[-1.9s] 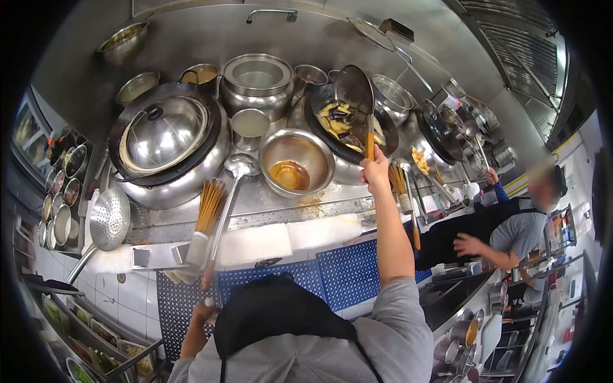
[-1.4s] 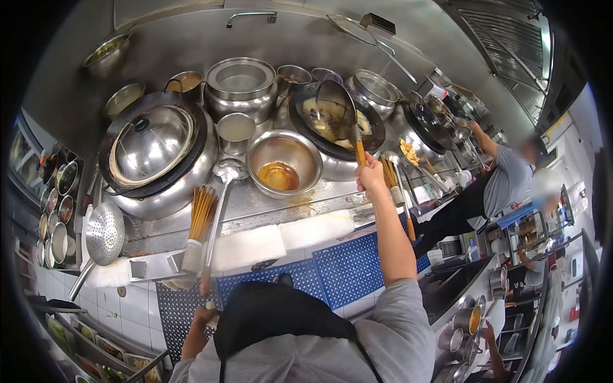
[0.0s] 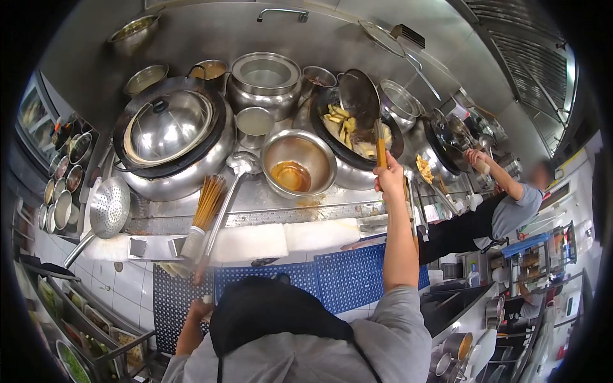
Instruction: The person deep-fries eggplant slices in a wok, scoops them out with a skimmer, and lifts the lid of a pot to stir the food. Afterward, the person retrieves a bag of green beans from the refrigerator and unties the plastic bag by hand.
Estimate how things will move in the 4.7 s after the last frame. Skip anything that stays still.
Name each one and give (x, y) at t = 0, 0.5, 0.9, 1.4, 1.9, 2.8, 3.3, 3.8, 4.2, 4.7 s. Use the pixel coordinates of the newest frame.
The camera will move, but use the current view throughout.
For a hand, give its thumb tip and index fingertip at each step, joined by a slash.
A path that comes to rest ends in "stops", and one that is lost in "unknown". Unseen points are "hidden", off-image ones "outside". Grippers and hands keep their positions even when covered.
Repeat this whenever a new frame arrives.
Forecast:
wire mesh skimmer with wooden handle: (359, 99) (357, 120) (393, 113) (388, 130) (358, 115) (359, 119) (365, 104) (350, 116) (394, 112) (399, 125)
crumpled white cloth: (208, 303) (205, 299) (209, 298) (210, 299) (208, 302) (208, 295) (210, 300) (122, 288) (87, 265) (112, 272)
batch of eggplant slices: (345, 127) (350, 131) (357, 129) (357, 129) (345, 118) (348, 123) (353, 128) stops
left hand: (212, 306)/(203, 302) (205, 303)/(206, 303) (213, 306)/(206, 301) (215, 309)/(208, 304) (213, 307)/(205, 304) (214, 300)/(208, 296) (215, 305)/(210, 304) (123, 281)/(116, 285) (93, 260)/(81, 252) (107, 265)/(111, 264)
right hand: (376, 171)/(382, 151) (382, 188)/(384, 168) (402, 168)/(409, 154) (384, 161)/(384, 159) (376, 153)/(374, 153) (379, 185)/(382, 167) (378, 145)/(376, 147) (385, 170)/(385, 156) (405, 167)/(405, 157) (387, 159)/(387, 156)

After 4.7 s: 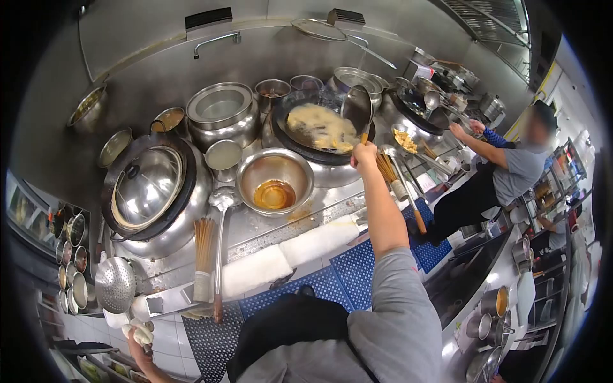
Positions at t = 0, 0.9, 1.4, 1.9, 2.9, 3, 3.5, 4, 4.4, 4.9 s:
wire mesh skimmer with wooden handle: (357, 109) (315, 102) (318, 119) (356, 101) (313, 107) (308, 102) (310, 112) (358, 98) (333, 113) (309, 100)
perforated steel strainer with metal handle: (115, 284) (263, 173) (276, 181) (269, 186) (269, 176) (269, 176) (266, 176) stops
crumpled white cloth: (140, 333) (251, 254) (267, 248) (263, 250) (262, 237) (262, 235) (257, 231) stops
batch of eggplant slices: (321, 127) (317, 129) (317, 133) (322, 131) (305, 123) (305, 128) (314, 130) (320, 129) (315, 125) (312, 130)
left hand: (133, 329)/(137, 326) (251, 249)/(251, 240) (267, 241)/(269, 240) (259, 241)/(264, 241) (260, 231)/(263, 231) (260, 229)/(264, 229) (256, 225)/(260, 225) stops
right hand: (357, 147)/(356, 144) (355, 167)/(355, 146) (362, 180)/(364, 159) (374, 147)/(376, 136) (345, 158)/(342, 146) (342, 159)/(342, 142) (350, 170)/(354, 149) (372, 144)/(374, 132) (354, 143)/(352, 146) (350, 165)/(350, 146)

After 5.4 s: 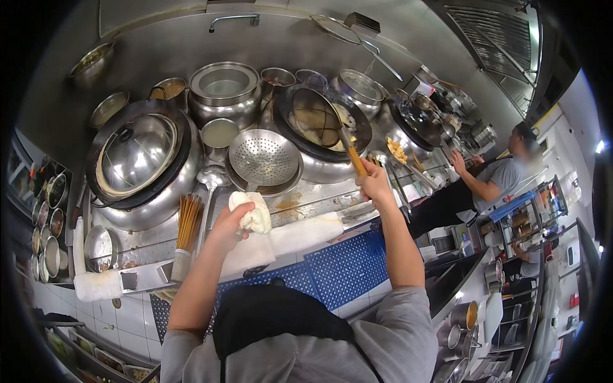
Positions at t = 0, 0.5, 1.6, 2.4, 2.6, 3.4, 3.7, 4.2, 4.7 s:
wire mesh skimmer with wooden handle: (316, 114) (351, 102) (324, 108) (325, 107) (345, 97) (323, 106) (341, 94) (362, 117) (325, 107)
batch of eggplant slices: (319, 124) (324, 123) (313, 112) (321, 124) (327, 124) (327, 124) (327, 124) (327, 124) (314, 113)
right hand: (358, 179)/(360, 158) (374, 154)/(377, 138) (346, 148)/(343, 146) (359, 173)/(363, 152) (370, 157)/(375, 140) (369, 158)/(370, 140) (378, 146)/(379, 130) (365, 154)/(365, 151) (342, 144)/(340, 145)

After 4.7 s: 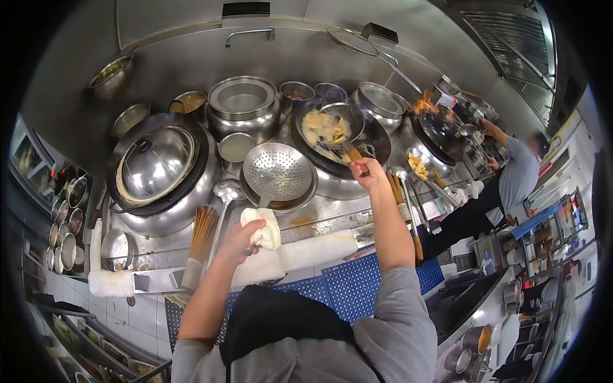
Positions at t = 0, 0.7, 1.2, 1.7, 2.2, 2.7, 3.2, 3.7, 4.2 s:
wire mesh skimmer with wooden handle: (339, 123) (357, 110) (360, 138) (347, 130) (370, 129) (345, 104) (376, 103) (366, 130) (345, 126)
perforated steel strainer with metal handle: (278, 171) (278, 174) (280, 167) (286, 147) (305, 143) (326, 133) (304, 153) (296, 168) (294, 169)
crumpled white cloth: (262, 228) (258, 227) (257, 229) (264, 206) (285, 193) (312, 171) (274, 205) (268, 231) (266, 230)
batch of eggplant slices: (326, 129) (335, 143) (334, 141) (338, 134) (365, 136) (335, 135) (308, 155) (301, 168) (299, 169)
left hand: (262, 222)/(266, 223) (256, 218)/(263, 221) (256, 223)/(259, 222) (264, 200)/(266, 199) (288, 187)/(288, 189) (314, 163)/(315, 166) (272, 199)/(275, 197) (265, 227)/(267, 218) (264, 227)/(267, 221)
right hand: (356, 161)/(354, 161) (383, 170)/(387, 154) (349, 170)/(350, 168) (359, 161)/(356, 162) (382, 181)/(381, 178) (362, 212)/(372, 186) (385, 185)/(394, 166) (351, 159)/(352, 157) (369, 164)/(362, 164)

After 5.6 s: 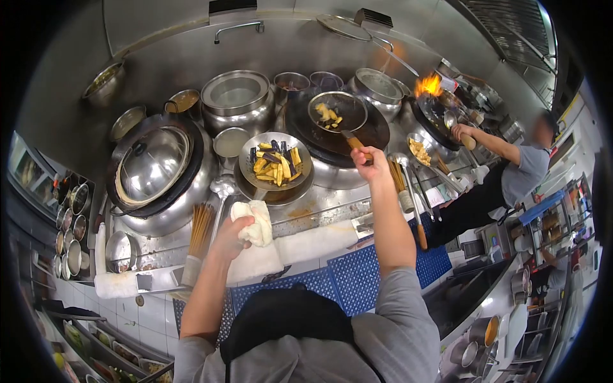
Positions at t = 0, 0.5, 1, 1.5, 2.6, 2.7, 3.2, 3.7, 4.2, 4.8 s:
wire mesh skimmer with wooden handle: (337, 112) (328, 106) (298, 104) (297, 129) (269, 158) stops
perforated steel strainer with metal handle: (275, 161) (273, 156) (266, 156) (213, 162) (116, 249) stops
crumpled white cloth: (253, 222) (250, 216) (244, 219) (185, 258) (118, 313) (110, 311) (163, 270) hidden hidden (156, 279)
batch of eggplant slices: (275, 162) (273, 157) (267, 157) (214, 162) (117, 250) stops
left hand: (251, 218)/(255, 213) (250, 210)/(255, 206) (245, 214)/(250, 209) (182, 255)/(189, 239) (113, 312)/(117, 304) (106, 309)/(106, 303) (166, 280)/(155, 264) (165, 280)/(154, 257) (181, 305)/(174, 290) (174, 342)/(177, 335)
right hand: (362, 147)/(356, 148) (364, 191)/(361, 174) (339, 221)/(347, 190) (331, 237)/(329, 218) (282, 242)/(274, 247) (287, 241)/(273, 246) (302, 283)/(303, 286) (372, 244)/(382, 238) (368, 238)/(374, 231) (312, 338)/(313, 336)

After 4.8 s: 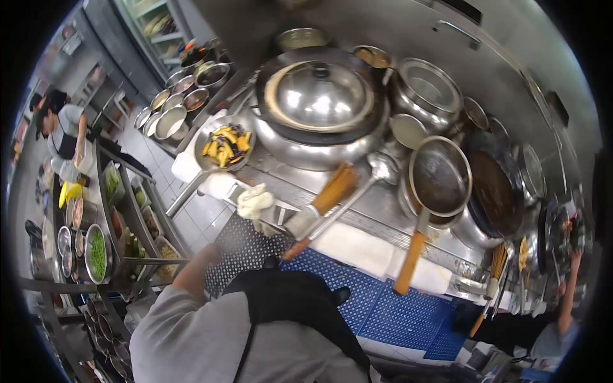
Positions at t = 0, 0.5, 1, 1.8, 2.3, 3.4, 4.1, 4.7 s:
long steel ladle with wooden grip: (349, 204) (349, 204) (352, 206) (365, 206) (368, 206) (361, 189) (362, 212) (332, 209)
domed steel lid with black knob: (319, 95) (319, 95) (319, 95) (319, 95) (324, 95) (321, 38) (317, 90) (261, 78)
left hand: (217, 258)/(224, 253) (212, 218)/(212, 211) (180, 170)/(185, 157) (239, 91)/(247, 81) (319, 69)/(327, 67) (289, 27)/(291, 23) (322, 69)/(328, 67) (173, 94)/(171, 90)
right hand: (329, 334)/(331, 332) (304, 256)/(301, 252) (304, 246)/(303, 248) (319, 259)/(319, 261) (303, 263)/(305, 263) (300, 254)/(299, 258) (312, 262)/(312, 266) (321, 237)/(326, 243)

